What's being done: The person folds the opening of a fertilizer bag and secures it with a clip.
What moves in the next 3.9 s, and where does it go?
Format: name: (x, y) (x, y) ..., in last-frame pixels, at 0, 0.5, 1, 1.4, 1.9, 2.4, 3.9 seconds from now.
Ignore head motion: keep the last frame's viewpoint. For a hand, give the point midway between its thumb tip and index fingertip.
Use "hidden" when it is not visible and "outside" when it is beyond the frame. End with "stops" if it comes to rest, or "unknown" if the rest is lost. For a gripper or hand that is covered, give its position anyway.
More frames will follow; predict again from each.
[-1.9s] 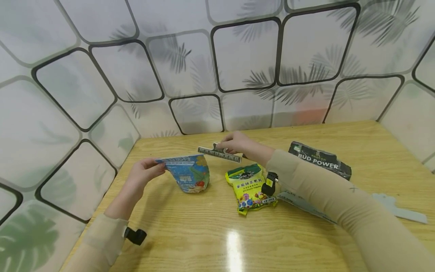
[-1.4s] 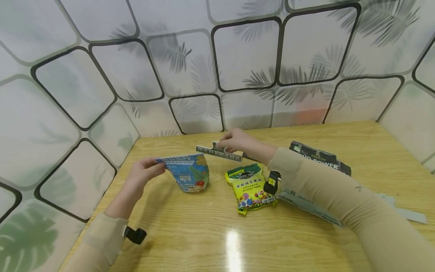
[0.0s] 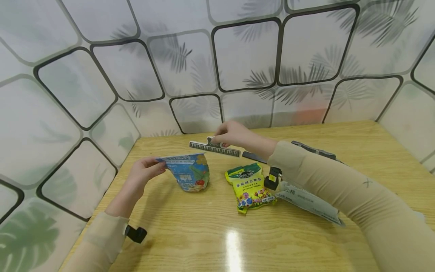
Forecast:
piano-key patterned clip: (214, 148) (213, 147) (211, 146) (207, 146) (202, 148) (195, 150) (185, 153)
right hand: (212, 141) (211, 141) (208, 138) (204, 139) (198, 142) (194, 146) (185, 154)

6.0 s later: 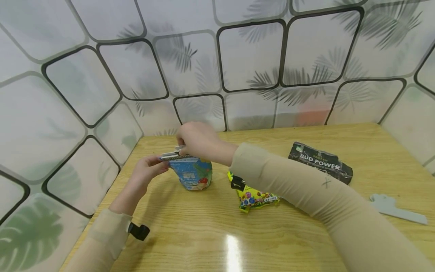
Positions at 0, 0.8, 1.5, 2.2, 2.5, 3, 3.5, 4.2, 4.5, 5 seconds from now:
right hand: (182, 153) (181, 154) (180, 156) (182, 158) (186, 157) (193, 158) (200, 160) (208, 165) stops

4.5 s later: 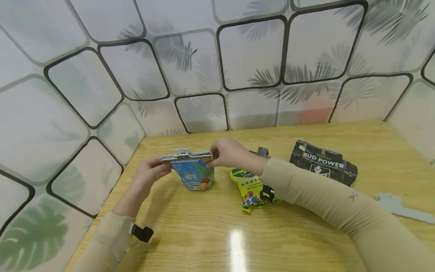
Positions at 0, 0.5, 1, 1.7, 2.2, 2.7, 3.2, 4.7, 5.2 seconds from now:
piano-key patterned clip: (186, 156) (186, 155) (186, 155) (187, 153) (187, 151) (187, 149) (185, 149) (194, 147) (198, 149)

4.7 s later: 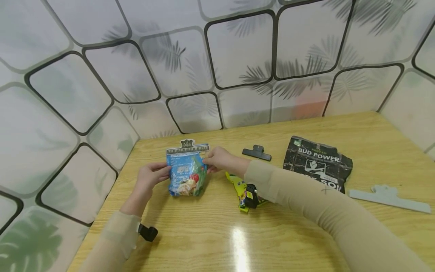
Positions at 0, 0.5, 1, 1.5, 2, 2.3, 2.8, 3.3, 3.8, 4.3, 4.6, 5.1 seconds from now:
piano-key patterned clip: (188, 148) (192, 150) (194, 154) (195, 156) stops
right hand: (203, 165) (205, 169) (206, 171) (207, 171) (206, 172) (206, 171) (206, 171) (207, 169) (209, 166) (211, 163) (213, 161) (219, 158)

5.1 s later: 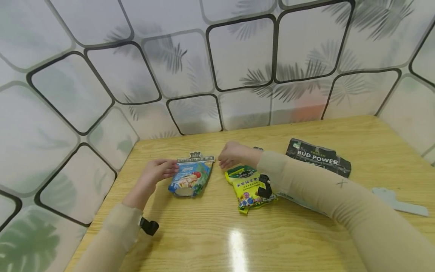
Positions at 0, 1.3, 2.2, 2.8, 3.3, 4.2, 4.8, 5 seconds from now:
left hand: (176, 161) (197, 155) (210, 158) (219, 163) (224, 169) (226, 178) (228, 183) (229, 183)
right hand: (218, 159) (236, 152) (248, 153) (257, 157) (263, 160) (265, 166) (263, 169) (263, 170)

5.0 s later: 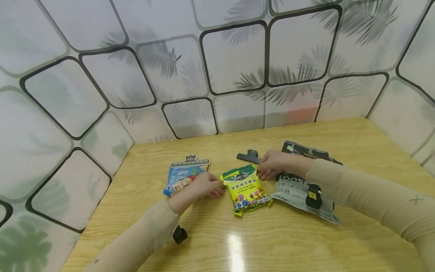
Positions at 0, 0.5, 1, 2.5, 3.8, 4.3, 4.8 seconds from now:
left hand: (224, 186) (225, 184) (225, 184) (227, 184) (227, 181) (226, 178) (226, 175)

